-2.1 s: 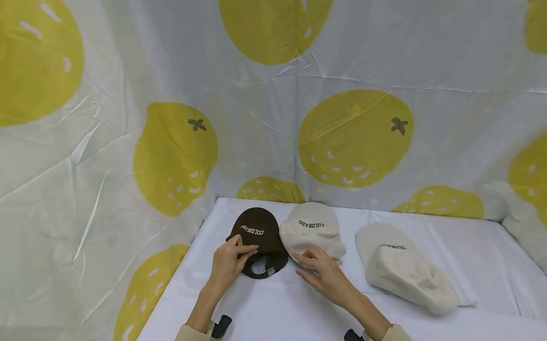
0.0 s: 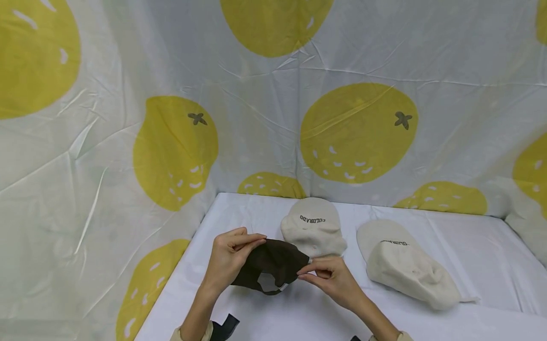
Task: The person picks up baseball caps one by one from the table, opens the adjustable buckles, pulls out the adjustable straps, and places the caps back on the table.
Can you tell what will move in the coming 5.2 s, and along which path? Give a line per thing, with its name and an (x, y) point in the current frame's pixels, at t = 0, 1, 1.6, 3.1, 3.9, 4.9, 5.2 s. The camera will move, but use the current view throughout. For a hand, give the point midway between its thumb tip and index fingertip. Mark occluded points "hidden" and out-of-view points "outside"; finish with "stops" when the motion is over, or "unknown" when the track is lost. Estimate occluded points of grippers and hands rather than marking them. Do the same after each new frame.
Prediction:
dark brown baseball cap: (269, 263) (265, 262) (257, 256) (258, 258) (259, 258) (254, 254) (252, 257)
left hand: (259, 243) (271, 252) (285, 261) (289, 256) (290, 253) (282, 252) (280, 252)
right hand: (294, 278) (295, 263) (293, 255) (293, 258) (294, 257) (287, 265) (285, 263)

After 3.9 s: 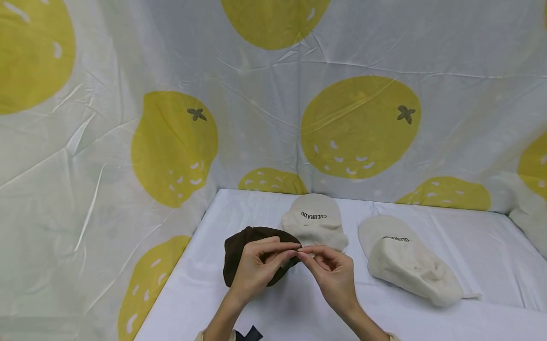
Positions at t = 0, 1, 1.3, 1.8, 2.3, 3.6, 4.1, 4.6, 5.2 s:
dark brown baseball cap: (260, 256) (255, 252) (253, 255) (258, 251) (258, 251) (261, 250) (261, 249) (262, 250) (268, 244)
left hand: (291, 252) (283, 251) (281, 251) (283, 251) (288, 256) (292, 256) (293, 256) (291, 254) (273, 238)
right hand: (295, 256) (288, 263) (286, 261) (287, 265) (286, 268) (289, 265) (290, 265) (292, 264) (296, 262)

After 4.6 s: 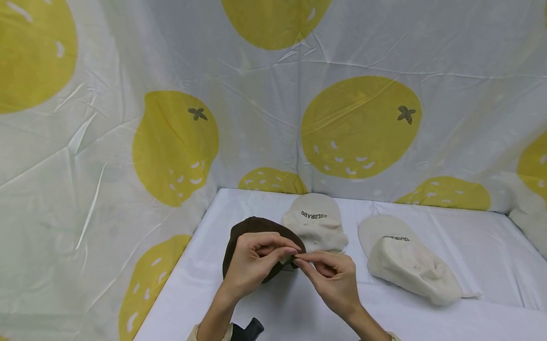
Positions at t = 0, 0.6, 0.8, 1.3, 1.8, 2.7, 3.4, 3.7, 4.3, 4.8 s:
dark brown baseball cap: (262, 248) (268, 243) (269, 243) (269, 244) (270, 243) (274, 240) stops
left hand: (291, 252) (274, 236) (273, 236) (272, 240) (273, 240) (269, 242) (283, 253) (285, 251) (284, 247) (283, 246)
right hand: (292, 262) (296, 260) (296, 261) (296, 260) (297, 259) (300, 255) (304, 251) stops

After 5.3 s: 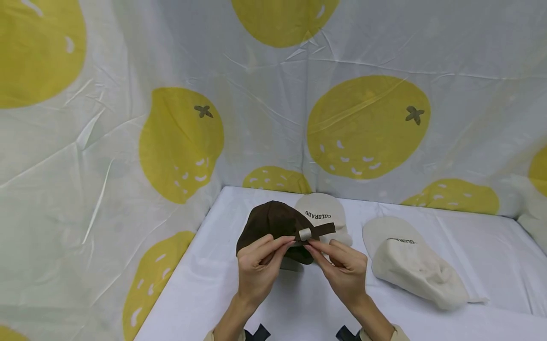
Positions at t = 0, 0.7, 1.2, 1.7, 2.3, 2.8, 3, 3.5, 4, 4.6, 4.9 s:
right hand: (303, 248) (306, 246) (310, 245) (311, 244) (313, 243) stops

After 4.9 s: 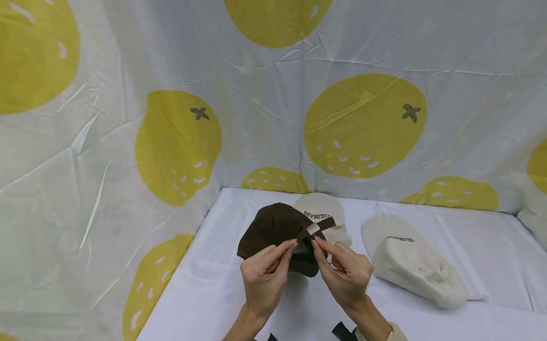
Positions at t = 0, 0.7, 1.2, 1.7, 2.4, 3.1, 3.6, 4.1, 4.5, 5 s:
dark brown baseball cap: (279, 238) (280, 238) (283, 237) (282, 237) (283, 240) (291, 283) (289, 289) (293, 294) (285, 291) (281, 289)
left hand: (290, 245) (273, 252) (261, 259) (259, 262) (264, 268) (261, 264) (262, 271) (259, 269) stops
right hand: (311, 243) (316, 240) (319, 238) (317, 239) (323, 252) (330, 270) (328, 281) (326, 281) (294, 269) (286, 262)

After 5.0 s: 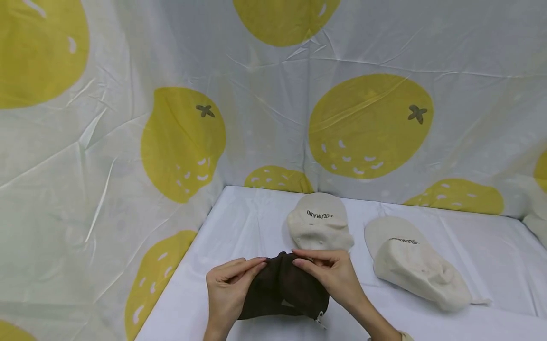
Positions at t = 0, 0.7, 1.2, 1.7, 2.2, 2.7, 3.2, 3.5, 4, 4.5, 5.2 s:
dark brown baseball cap: (283, 287) (269, 270) (258, 237) (255, 211) (255, 214) (254, 223) (252, 223) (252, 222) (252, 221) (252, 221) (256, 222)
left hand: (258, 265) (243, 247) (235, 214) (232, 187) (236, 192) (233, 207) (231, 217) (231, 220) (230, 223) (231, 223) (251, 224)
right hand: (289, 260) (273, 245) (262, 213) (256, 187) (258, 191) (254, 206) (251, 216) (252, 220) (251, 223) (251, 224) (289, 228)

